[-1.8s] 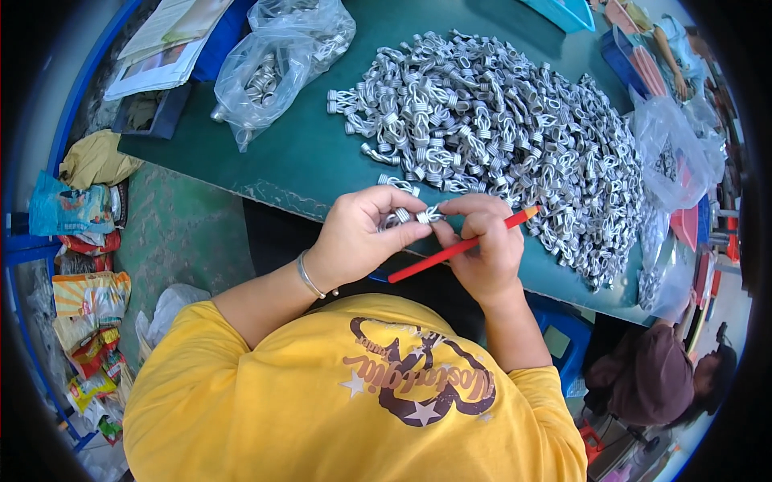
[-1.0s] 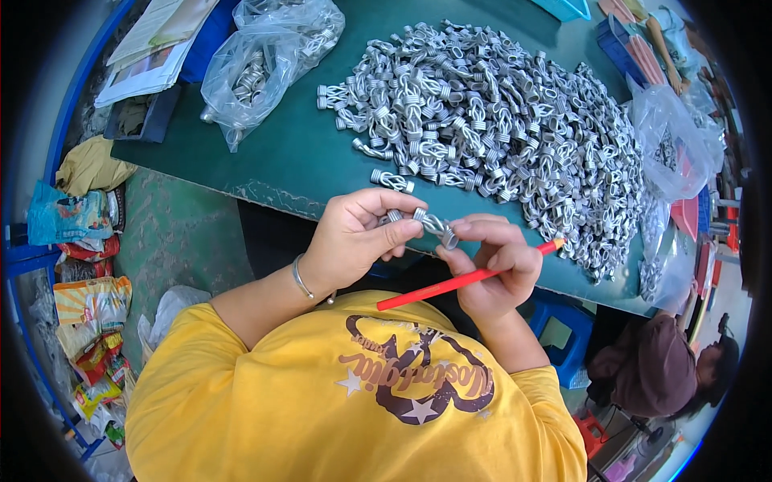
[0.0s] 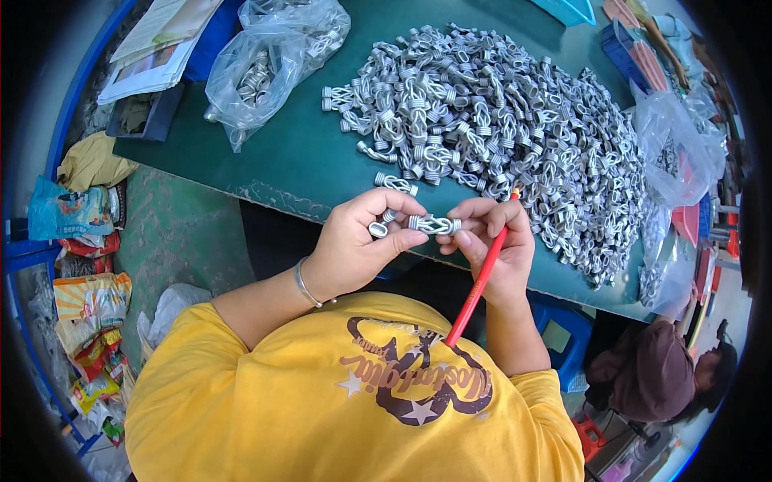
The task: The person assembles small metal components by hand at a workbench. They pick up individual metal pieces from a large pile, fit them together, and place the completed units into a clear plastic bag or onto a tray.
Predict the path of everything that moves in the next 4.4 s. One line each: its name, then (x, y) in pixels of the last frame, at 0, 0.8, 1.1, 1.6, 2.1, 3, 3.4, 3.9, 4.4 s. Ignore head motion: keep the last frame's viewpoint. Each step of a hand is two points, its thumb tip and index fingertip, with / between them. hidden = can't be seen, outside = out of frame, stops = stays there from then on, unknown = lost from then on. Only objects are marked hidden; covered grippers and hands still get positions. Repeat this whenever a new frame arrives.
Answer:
red pencil: (484, 270) (474, 236) (456, 196) (474, 239) (491, 237) (483, 208) (491, 230) (474, 248) (434, 154)
silver knot-shaped metal piece: (378, 229) (330, 279) (352, 247) hidden hidden hidden hidden hidden hidden
silver knot-shaped metal piece: (388, 217) (338, 276) (358, 247) hidden hidden hidden hidden hidden hidden
silver knot-shaped metal piece: (434, 225) (335, 250) hidden hidden hidden hidden hidden hidden hidden
silver knot-shaped metal piece: hidden hidden (452, 164) (435, 196) (452, 197) (399, 157) (405, 178) (395, 208) (351, 160)
silver knot-shaped metal piece: (397, 184) (397, 184) (397, 184) (397, 184) (414, 177) (443, 166) (452, 189) (403, 190) (363, 167)
left hand: (421, 238)/(421, 214) (362, 250)/(382, 256) (361, 224)/(372, 228) (398, 255)/(404, 236) (418, 208)/(425, 190) (428, 175)/(428, 161) (430, 194)/(440, 171) (415, 177)/(430, 182) (385, 161)/(385, 162)
right hand: (460, 229)/(488, 230) (467, 201)/(486, 216) (456, 173)/(468, 174) (447, 212)/(482, 207) (467, 213)/(510, 213) (466, 176)/(486, 189) (476, 188)/(499, 194) (438, 213)/(479, 220) (424, 142)/(432, 131)

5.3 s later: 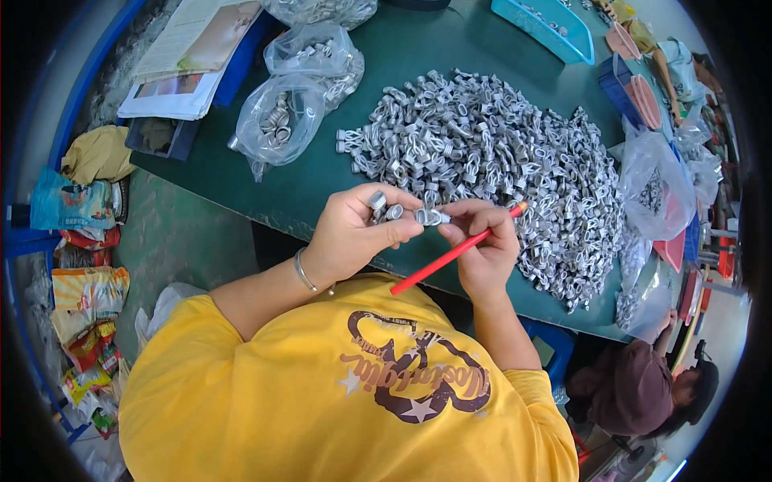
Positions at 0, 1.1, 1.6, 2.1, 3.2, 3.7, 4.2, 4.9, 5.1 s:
red pencil: (460, 249) (420, 251) (454, 277) (459, 274) (435, 239) (454, 272) (458, 276) (462, 239) (459, 262)
silver knot-shaped metal piece: (378, 204) (345, 264) hidden hidden hidden hidden hidden hidden hidden
silver knot-shaped metal piece: hidden (396, 220) (410, 245) (427, 240) (370, 218) (381, 222) (380, 220) (373, 224) (382, 228)
silver knot-shaped metal piece: hidden hidden hidden hidden (430, 209) (421, 230) (431, 229) (376, 219) (379, 223)
silver knot-shaped metal piece: hidden hidden hidden hidden hidden hidden hidden (454, 212) (434, 229)
left hand: (412, 223)/(416, 207) (349, 242)/(361, 240) (360, 282)/(367, 268) (399, 247)/(406, 228) (397, 222)/(397, 215) (411, 232)/(415, 215) (408, 228)/(412, 218) (406, 237)/(405, 214) (416, 244)/(417, 226)
right hand: (443, 229)/(471, 229) (413, 236)/(426, 240) (427, 256)/(459, 249) (437, 253)/(478, 253) (432, 220)/(443, 221) (436, 239)/(461, 239) (434, 249)/(471, 263) (445, 220)/(471, 224) (435, 241)/(469, 241)

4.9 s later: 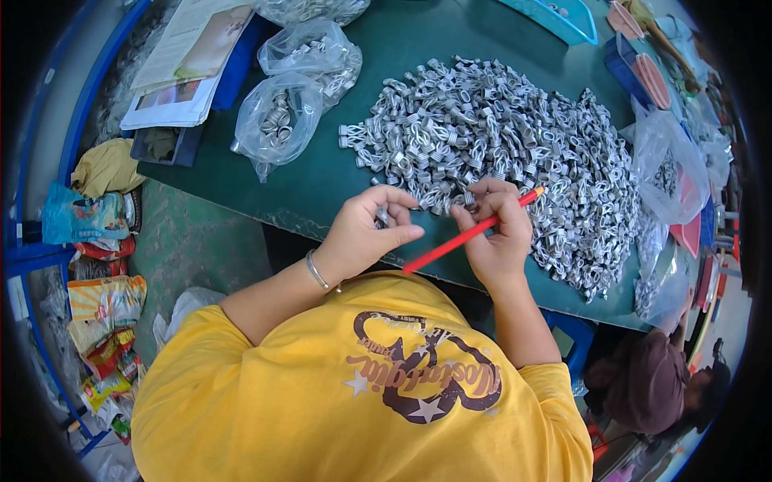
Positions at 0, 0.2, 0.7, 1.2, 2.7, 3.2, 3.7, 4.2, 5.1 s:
red pencil: (474, 230) (470, 254) (468, 274) (472, 249) (472, 269) (466, 243) (476, 255) (468, 265) (431, 222)
silver knot-shaped metal piece: (381, 218) (391, 222) (386, 231) (316, 282) hidden hidden hidden hidden hidden
silver knot-shaped metal piece: (385, 213) (388, 217) (396, 228) (328, 280) hidden hidden hidden hidden hidden
silver knot-shaped metal piece: (464, 202) (443, 220) (441, 235) (322, 258) hidden hidden hidden hidden hidden
silver knot-shaped metal piece: hidden hidden hidden hidden (440, 235) (378, 211) (395, 216) (402, 224) (361, 220)
silver knot-shaped metal piece: hidden hidden hidden hidden hidden hidden (442, 212) (439, 229) (362, 213)
left hand: (416, 230)/(414, 207) (426, 236)/(427, 218) (424, 239)/(430, 221) (340, 259)/(357, 259) (422, 248)/(425, 225) (392, 208)/(395, 214) (414, 225)/(417, 212) (423, 238)/(431, 217) (390, 219)/(387, 221)
right hand: (456, 211)/(482, 214) (445, 233)/(481, 231) (444, 252)/(483, 257) (469, 220)/(481, 230) (449, 246)/(490, 240) (448, 220)/(474, 226) (458, 223)/(483, 228) (449, 238)/(479, 239) (426, 219)/(430, 205)

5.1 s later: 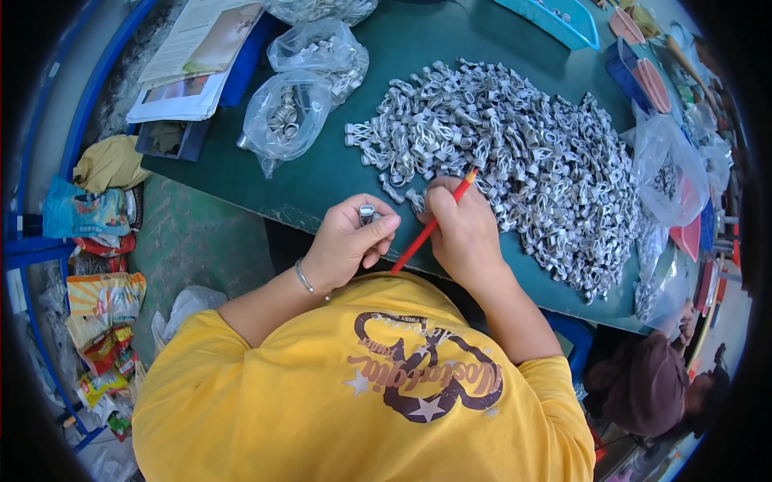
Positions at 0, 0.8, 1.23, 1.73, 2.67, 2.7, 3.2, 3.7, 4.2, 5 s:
red pencil: (434, 222) (465, 269) (469, 282) (439, 245) (470, 274) (470, 273) (467, 240) (472, 244) (481, 255) (474, 264)
silver knot-shaped metal piece: (365, 218) (395, 233) (387, 217) (352, 262) hidden hidden hidden hidden hidden hidden
silver knot-shaped metal piece: (367, 211) (411, 233) (402, 219) hidden hidden hidden hidden hidden hidden hidden
silver knot-shaped metal piece: (417, 201) (437, 237) (438, 236) hidden hidden hidden hidden hidden hidden hidden
silver knot-shaped metal piece: hidden hidden hidden hidden (438, 240) (439, 237) (389, 225) (401, 218) (404, 221) (409, 219)
silver knot-shaped metal piece: hidden (424, 211) (424, 211) (424, 211) (424, 211) (424, 211) (424, 211) (447, 215) (453, 215) (446, 219)
left hand: (395, 217)/(391, 220) (428, 246)/(431, 227) (416, 224)/(428, 213) (363, 249)/(372, 248) (419, 241)/(423, 220) (421, 240)/(426, 219) (390, 201)/(412, 209) (380, 190)/(412, 188) (394, 207)/(418, 191) (428, 236)/(431, 217)
right hand: (430, 218)/(434, 204) (448, 237)/(473, 236) (438, 260)/(481, 265) (430, 233)/(451, 234) (447, 249)/(481, 247) (448, 248)/(483, 246) (456, 218)/(468, 224) (459, 221)/(476, 228) (468, 222)/(491, 236) (460, 232)/(485, 242)

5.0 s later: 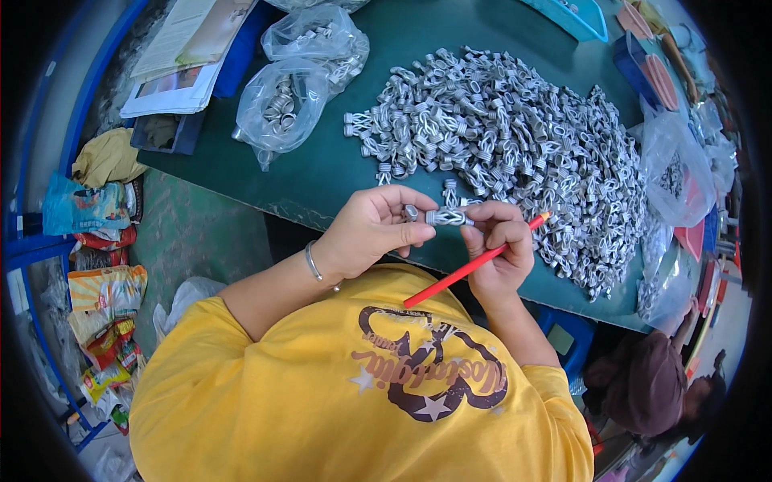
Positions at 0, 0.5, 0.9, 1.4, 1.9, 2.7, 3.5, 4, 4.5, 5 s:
red pencil: (476, 261) (476, 267) (471, 284) (462, 238) (510, 278) (491, 277) (476, 235) (484, 263) (480, 260) (436, 230)
silver knot-shaped metal piece: (410, 213) (412, 226) (416, 225) (346, 261) hidden hidden hidden hidden hidden hidden
silver knot-shaped metal piece: (449, 217) (451, 236) (444, 244) (352, 253) hidden hidden hidden hidden hidden hidden
silver knot-shaped metal piece: (450, 193) (450, 193) (450, 193) (449, 196) (462, 234) (449, 236) hidden hidden hidden hidden
silver knot-shaped metal piece: hidden (473, 205) (473, 205) (473, 205) (473, 205) (473, 205) (469, 202) (445, 216) (451, 220) (336, 215)
left hand: (429, 231)/(433, 211) (427, 244)/(435, 222) (417, 230)/(436, 218) (355, 248)/(366, 247) (373, 277)/(383, 257) (425, 229)/(431, 228) (383, 116)/(391, 106) (422, 228)/(426, 201) (425, 228)/(431, 207) (349, 174)/(350, 191)
right hand: (463, 228)/(489, 238) (456, 239)/(488, 248) (437, 259)/(482, 277) (453, 218)/(467, 219) (486, 235)/(506, 239) (462, 238)/(489, 240) (479, 221)/(478, 216) (461, 231)/(492, 235) (465, 231)/(498, 239) (420, 207)/(439, 209)

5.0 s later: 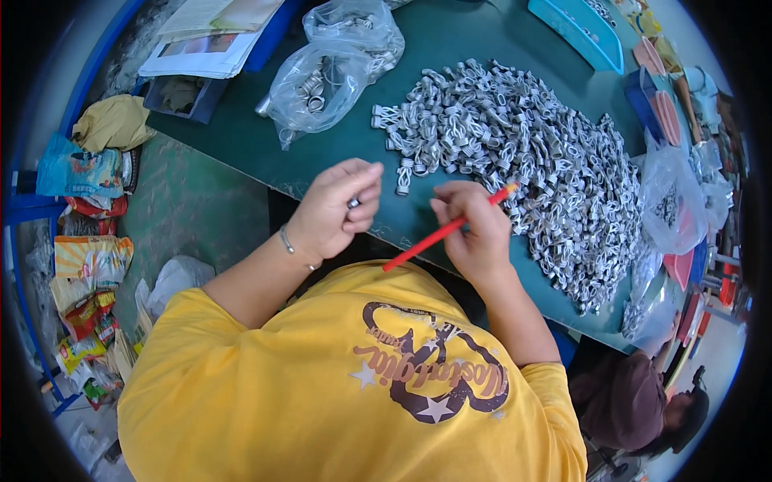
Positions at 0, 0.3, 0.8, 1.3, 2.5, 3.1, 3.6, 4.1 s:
red pencil: (450, 228) (421, 210) (464, 253) (467, 222) (495, 261) (485, 271) (482, 211) (499, 252)
silver knot-shaped metal piece: (353, 202) (349, 178) (386, 209) (380, 231) (413, 217) (413, 215) (318, 267) hidden
silver knot-shaped metal piece: (404, 177) (405, 169) (433, 216) (385, 222) (426, 211) (425, 211) (332, 262) hidden
silver knot-shaped metal piece: hidden hidden hidden hidden (464, 223) (463, 228) (335, 253) hidden
silver knot-shaped metal piece: hidden hidden hidden hidden hidden hidden (476, 182) (471, 213)
left hand: (372, 164)/(372, 180) (377, 178)/(376, 174) (423, 224)/(427, 204) (403, 190)/(418, 193) (444, 232)/(448, 211) (440, 221)/(449, 211) (344, 258)/(354, 265) (390, 242)/(394, 228)
right hand: (436, 204)/(456, 208) (410, 191)/(424, 193) (444, 220)/(470, 223) (453, 192)/(472, 200) (491, 220)/(505, 228) (460, 247)/(509, 252) (481, 189)/(493, 195) (483, 221)/(512, 229)

